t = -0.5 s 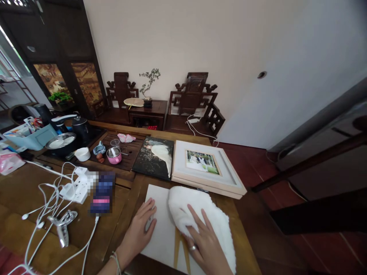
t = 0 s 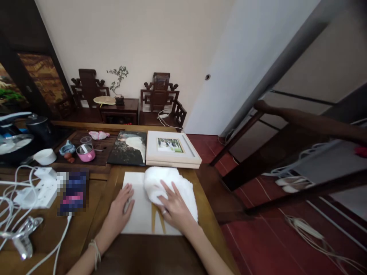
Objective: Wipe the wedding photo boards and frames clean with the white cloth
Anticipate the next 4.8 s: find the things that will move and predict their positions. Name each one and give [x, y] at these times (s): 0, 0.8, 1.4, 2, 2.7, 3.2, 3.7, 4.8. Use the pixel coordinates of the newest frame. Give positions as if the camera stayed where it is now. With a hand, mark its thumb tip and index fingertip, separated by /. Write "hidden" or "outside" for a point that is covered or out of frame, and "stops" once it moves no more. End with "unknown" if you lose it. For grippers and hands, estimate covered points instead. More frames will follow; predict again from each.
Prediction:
white cloth: [170, 190] [166, 197] [141, 187] [185, 229] [155, 212] [170, 187] [165, 185] [175, 183]
left hand: [133, 201]/[136, 192] [133, 205]/[136, 198] [132, 205]/[136, 201] [132, 205]/[135, 198] stops
right hand: [161, 204]/[154, 201] [149, 209]/[146, 200] [130, 188]/[129, 187] [179, 247]/[175, 243] [148, 231]/[142, 224] [157, 196]/[155, 191] [155, 199]/[150, 197] [164, 195]/[160, 193]

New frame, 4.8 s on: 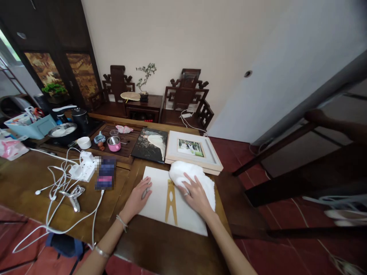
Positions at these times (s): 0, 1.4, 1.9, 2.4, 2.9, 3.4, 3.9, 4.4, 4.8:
white cloth: [192, 182] [203, 203] [198, 199] [198, 192] [189, 197] [191, 208] [181, 210] [172, 210] [170, 197]
left hand: [151, 191]/[155, 186] [144, 187]/[149, 184] [144, 186]/[150, 182] [147, 188]/[151, 183] stops
right hand: [180, 190]/[177, 188] [191, 211]/[187, 210] [189, 209]/[187, 212] [186, 203]/[184, 205] [181, 210]/[178, 207] [173, 220]/[172, 210] [168, 218]/[165, 211] [164, 221]/[159, 214] [165, 214]/[159, 209]

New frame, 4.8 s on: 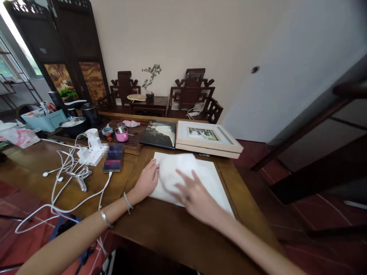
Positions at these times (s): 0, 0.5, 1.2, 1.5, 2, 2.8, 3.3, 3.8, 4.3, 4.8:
white cloth: [183, 176] [184, 187] [185, 179] [179, 162] [178, 164] [176, 178] [188, 159] [227, 190] [222, 175] [225, 186]
left hand: [156, 172]/[162, 168] [155, 171]/[162, 163] [154, 170]/[160, 163] [154, 170]/[160, 163] [153, 168]/[158, 161] [151, 172]/[153, 158] [150, 170]/[155, 159] [151, 166]/[153, 159] [152, 165]/[154, 159] [152, 163]/[155, 158]
right hand: [179, 193]/[171, 190] [174, 198]/[169, 200] [182, 193]/[172, 194] [172, 176]/[164, 175] [168, 177]/[161, 175] [167, 191]/[159, 191] [174, 168]/[169, 167] [212, 200]/[204, 201] [208, 183]/[203, 183] [212, 198]/[208, 203]

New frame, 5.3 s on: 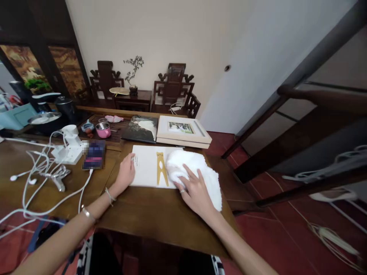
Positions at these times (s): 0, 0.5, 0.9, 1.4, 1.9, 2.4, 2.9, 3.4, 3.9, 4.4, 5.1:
white cloth: [193, 174] [193, 165] [177, 170] [177, 175] [180, 171] [185, 171] [186, 181] [186, 169] [180, 179] [190, 162] [166, 158]
left hand: [133, 160]/[137, 154] [139, 164]/[140, 158] [139, 163]/[140, 157] [139, 163]/[140, 157] [140, 164]/[140, 159] [141, 165]/[143, 158] stops
right hand: [178, 182]/[174, 182] [177, 168]/[174, 164] [167, 180]/[163, 178] [171, 192]/[168, 194] [171, 184]/[169, 186] [179, 189]/[175, 192] [182, 190]/[177, 193] [181, 190]/[177, 193] [178, 193]/[175, 197] [179, 172]/[175, 172] [156, 169]/[152, 168]

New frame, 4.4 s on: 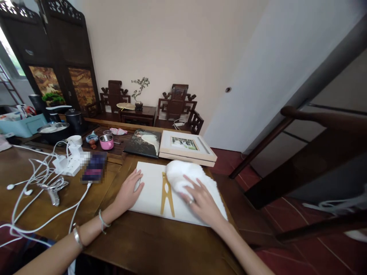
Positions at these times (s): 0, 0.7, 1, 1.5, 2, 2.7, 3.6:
white cloth: [194, 185] [168, 178] [185, 204] [195, 197] [189, 211] [212, 194] [207, 193]
right hand: [182, 195]/[178, 194] [157, 189]/[152, 187] [181, 223]/[178, 226] [179, 205]/[177, 205] [180, 229]/[176, 230] [194, 199]/[190, 196] [189, 195]/[185, 189]

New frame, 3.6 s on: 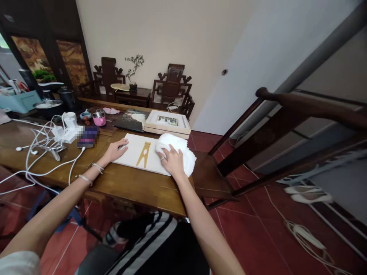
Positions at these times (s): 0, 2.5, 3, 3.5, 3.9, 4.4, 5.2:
white cloth: [175, 152] hidden hidden hidden [168, 144] [164, 157] [164, 150]

